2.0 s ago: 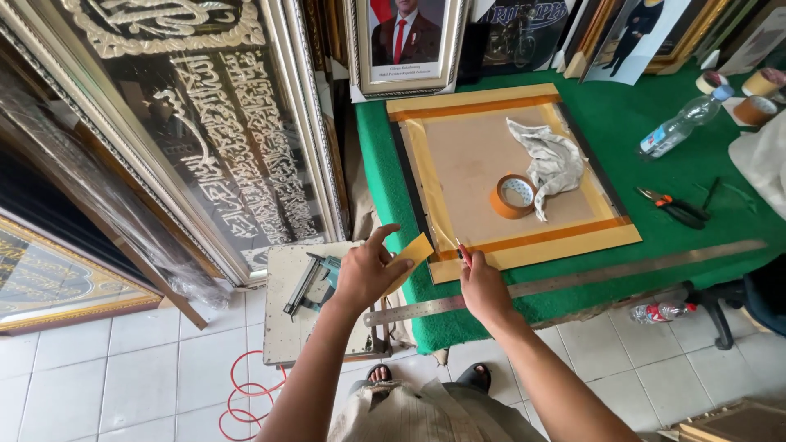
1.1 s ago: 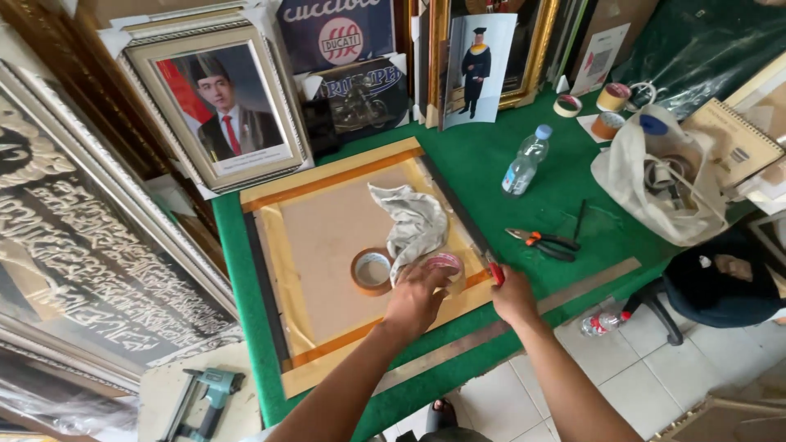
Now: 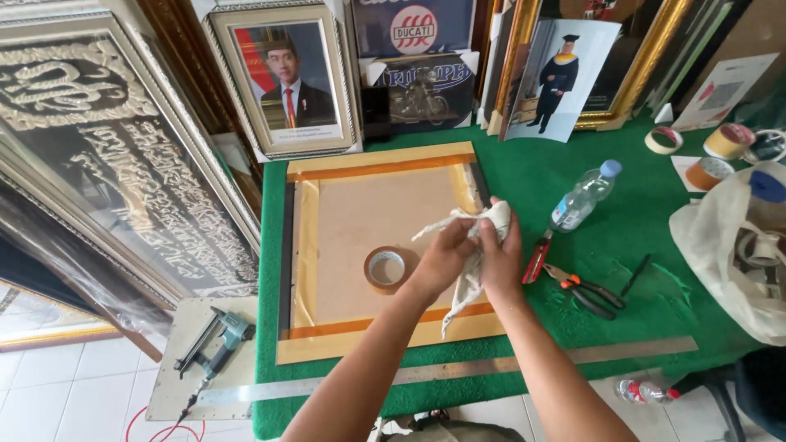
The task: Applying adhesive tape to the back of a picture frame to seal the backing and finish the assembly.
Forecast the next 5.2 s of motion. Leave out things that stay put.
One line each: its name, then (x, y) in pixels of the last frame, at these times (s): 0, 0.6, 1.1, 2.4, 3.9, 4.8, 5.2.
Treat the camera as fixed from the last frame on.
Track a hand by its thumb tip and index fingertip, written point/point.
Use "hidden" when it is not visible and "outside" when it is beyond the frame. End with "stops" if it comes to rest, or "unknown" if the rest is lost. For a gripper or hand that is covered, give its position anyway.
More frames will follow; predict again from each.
white cloth rag: (479, 246) (421, 366) (439, 334) (330, 356) (412, 340) (421, 343) (506, 333)
left hand: (483, 240)/(486, 223) (350, 393)/(346, 344) (346, 392)/(343, 342) (274, 375)/(265, 334) (269, 359)/(266, 330) (358, 351)/(352, 317) (476, 359)/(479, 328)
right hand: (484, 219)/(496, 199) (365, 346)/(367, 343) (431, 336)/(431, 329) (285, 351)/(278, 344) (393, 341)/(393, 335) (394, 331)/(396, 327) (492, 322)/(495, 315)

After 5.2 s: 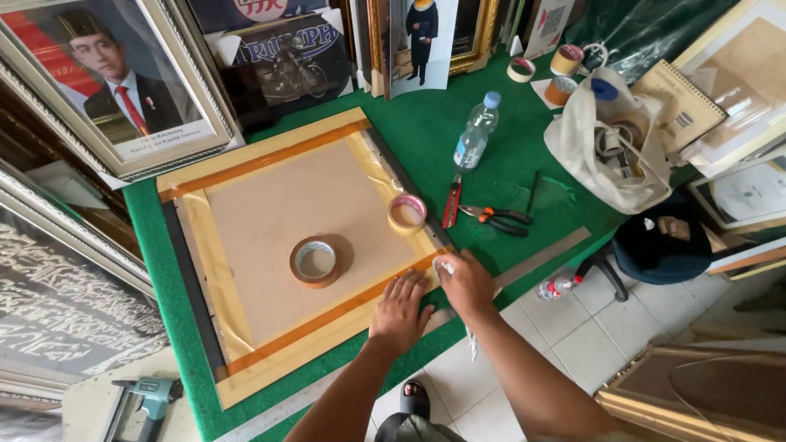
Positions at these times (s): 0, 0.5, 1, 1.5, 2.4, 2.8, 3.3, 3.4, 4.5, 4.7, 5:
picture frame with taped backing board: (295, 243) (295, 243) (295, 243) (295, 243) (295, 243) (295, 243) (295, 243) (295, 243) (295, 243) (295, 243) (320, 229)
yellow masking tape roll: (407, 214) (407, 214) (407, 214) (407, 214) (407, 214) (407, 214) (407, 214) (407, 214) (536, 172) (554, 165) (545, 172)
brown packing tape roll: (316, 262) (316, 262) (316, 262) (316, 262) (316, 262) (316, 262) (316, 262) (316, 262) (504, 212) stops
white cloth rag: (452, 275) (479, 267) (481, 259) (460, 285) (312, 349) (237, 391) (293, 358) (349, 323) (570, 234) (566, 203) (566, 203)
left hand: (434, 309)/(428, 280) (447, 294)/(448, 271) (457, 291)/(456, 262) (423, 326)/(411, 289) outside/(213, 397) outside/(209, 398) (290, 435)/(232, 379) (315, 414)/(254, 364) (498, 236)/(501, 231) (474, 226)/(469, 210) (315, 271)/(283, 261)
right hand: (437, 270)/(438, 263) (468, 266)/(466, 262) (466, 254)/(465, 250) (447, 283)/(444, 277) (322, 343)/(319, 340) (225, 389)/(222, 385) (300, 343)/(299, 342) (352, 311)/(353, 307) (536, 186)/(539, 182) (524, 177)/(538, 151) (394, 204)/(400, 181)

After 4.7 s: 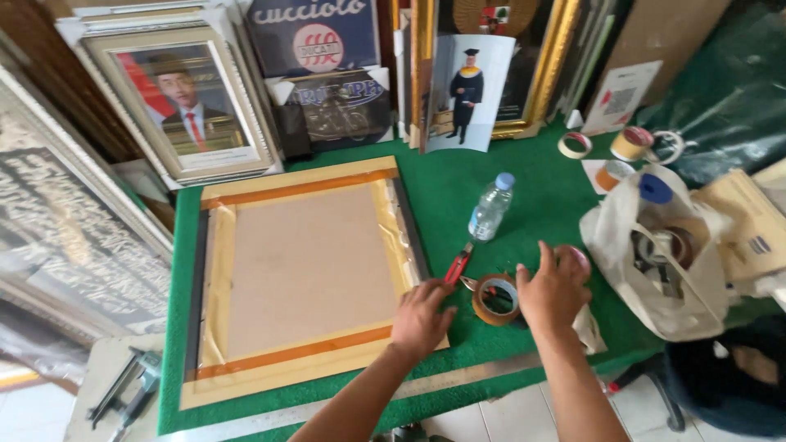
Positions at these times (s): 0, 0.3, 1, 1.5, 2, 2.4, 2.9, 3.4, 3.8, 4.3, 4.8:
picture frame with taped backing board: (305, 270) (313, 268) (280, 275) (160, 172) (58, 137) (163, 233) (206, 221) (278, 270) (296, 278) (278, 274) (285, 272)
left hand: (452, 309)/(452, 290) (292, 308)/(267, 291) (130, 266)/(107, 306) outside outside (26, 133)/outside outside/(28, 292) (111, 304)/(136, 313) (177, 302)/(183, 311) (223, 340)/(210, 322) (351, 342)/(353, 318)
right hand: (522, 271)/(544, 247) (390, 261)/(405, 238) (393, 239)/(405, 251) (329, 180)/(372, 199) (274, 105)/(300, 104) (309, 151)/(343, 136) (353, 210)/(367, 238) (415, 238)/(430, 244) (416, 249)/(433, 253) (400, 283)/(410, 272) (486, 306)/(483, 290)

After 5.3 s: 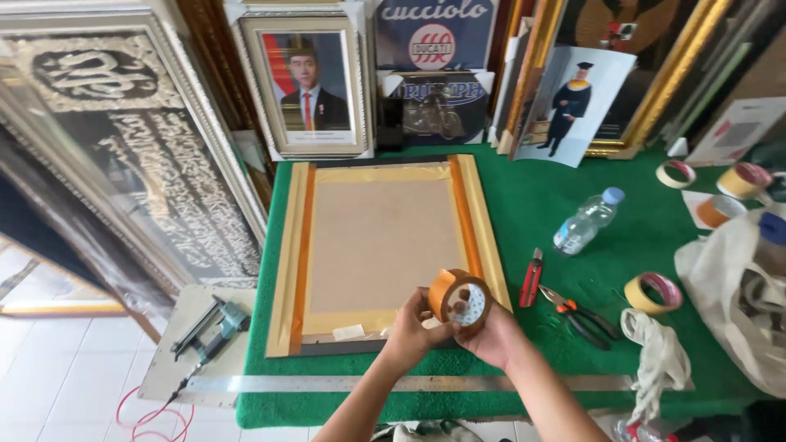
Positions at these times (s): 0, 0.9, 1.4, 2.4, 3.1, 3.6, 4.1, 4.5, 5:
brown packing tape roll: (459, 298) (351, 302) (342, 331) (352, 331) (333, 325) (217, 333) (215, 333) (219, 335) (224, 334)
left hand: (459, 325)/(446, 301) (344, 326)/(342, 291) (361, 322)/(360, 300) (378, 319)/(370, 299) (354, 328)/(344, 301) (223, 321)/(223, 306) (231, 321)/(230, 302) (237, 318)/(233, 302) (244, 322)/(236, 306)
right hand: (465, 286)/(452, 287) (479, 289)/(483, 287) (491, 318)/(513, 291) (485, 321)/(526, 298) (490, 315)/(520, 303) (486, 312)/(513, 309) (481, 312)/(510, 309) (463, 307)/(492, 298) (250, 355)/(276, 324)

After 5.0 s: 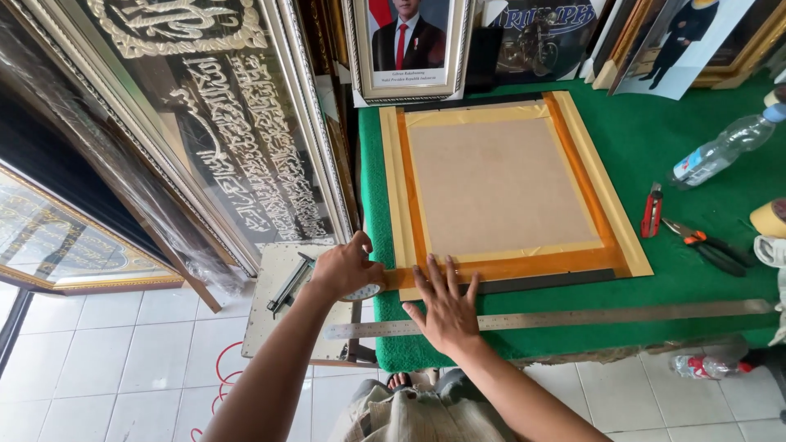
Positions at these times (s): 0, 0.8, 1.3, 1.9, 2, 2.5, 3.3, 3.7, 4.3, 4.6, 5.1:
white cloth rag: (774, 258) (774, 258) (785, 281) (597, 270) (584, 265) (580, 284) (551, 294) (606, 293) (473, 274) (469, 274) (410, 280)
left hand: (387, 270)/(369, 256) (624, 309)/(628, 274) (589, 304)/(592, 275) (479, 319)/(467, 270) (481, 319)/(466, 270) (480, 319)/(461, 270) (527, 314)/(524, 267) (538, 313)/(533, 263) (450, 307)/(451, 284) (439, 328)/(425, 289) (442, 347)/(429, 313)
right hand: (404, 301)/(416, 270) (763, 306)/outside outside (594, 259)/(603, 258) (584, 258)/(595, 243) (584, 253)/(587, 248) (544, 264)/(543, 256) (613, 260)/(614, 253) (467, 271)/(468, 265) (470, 271)/(469, 263) (413, 276)/(415, 272)

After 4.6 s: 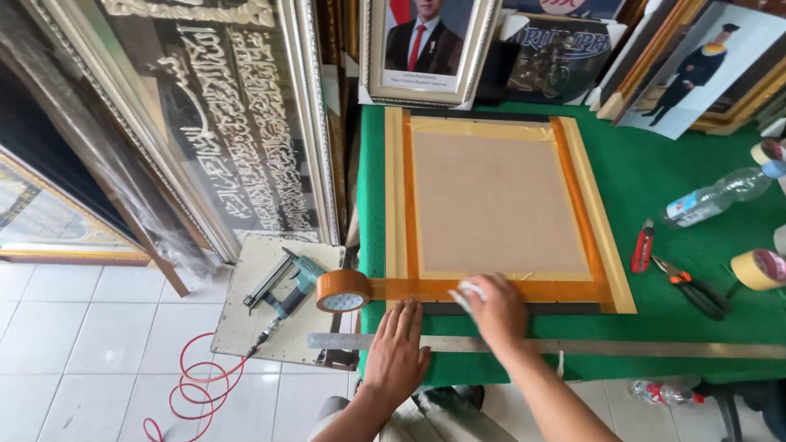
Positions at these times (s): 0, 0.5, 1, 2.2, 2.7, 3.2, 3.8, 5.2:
brown packing tape roll: (343, 291) (343, 291) (343, 291) (343, 291) (343, 291) (342, 288) (374, 272) (393, 262)
red utility knife: (642, 248) (642, 248) (642, 248) (642, 248) (643, 230) (519, 248) (434, 314) (443, 323)
white cloth rag: (470, 296) (410, 297) (411, 288) (636, 329) (709, 313) stops
left hand: (430, 347)/(420, 304) (432, 368)/(420, 329) (436, 366)/(424, 327) (585, 338)/(573, 294) (597, 312)/(582, 284) (393, 284)/(310, 287) (410, 283)/(353, 251) (433, 276)/(380, 245)
right hand: (468, 290)/(466, 281) (408, 289)/(410, 285) (407, 279)/(408, 275) (599, 285)/(600, 278) (633, 241)/(647, 246) (521, 235)/(516, 242) (426, 309)/(434, 286) (433, 320)/(428, 297)

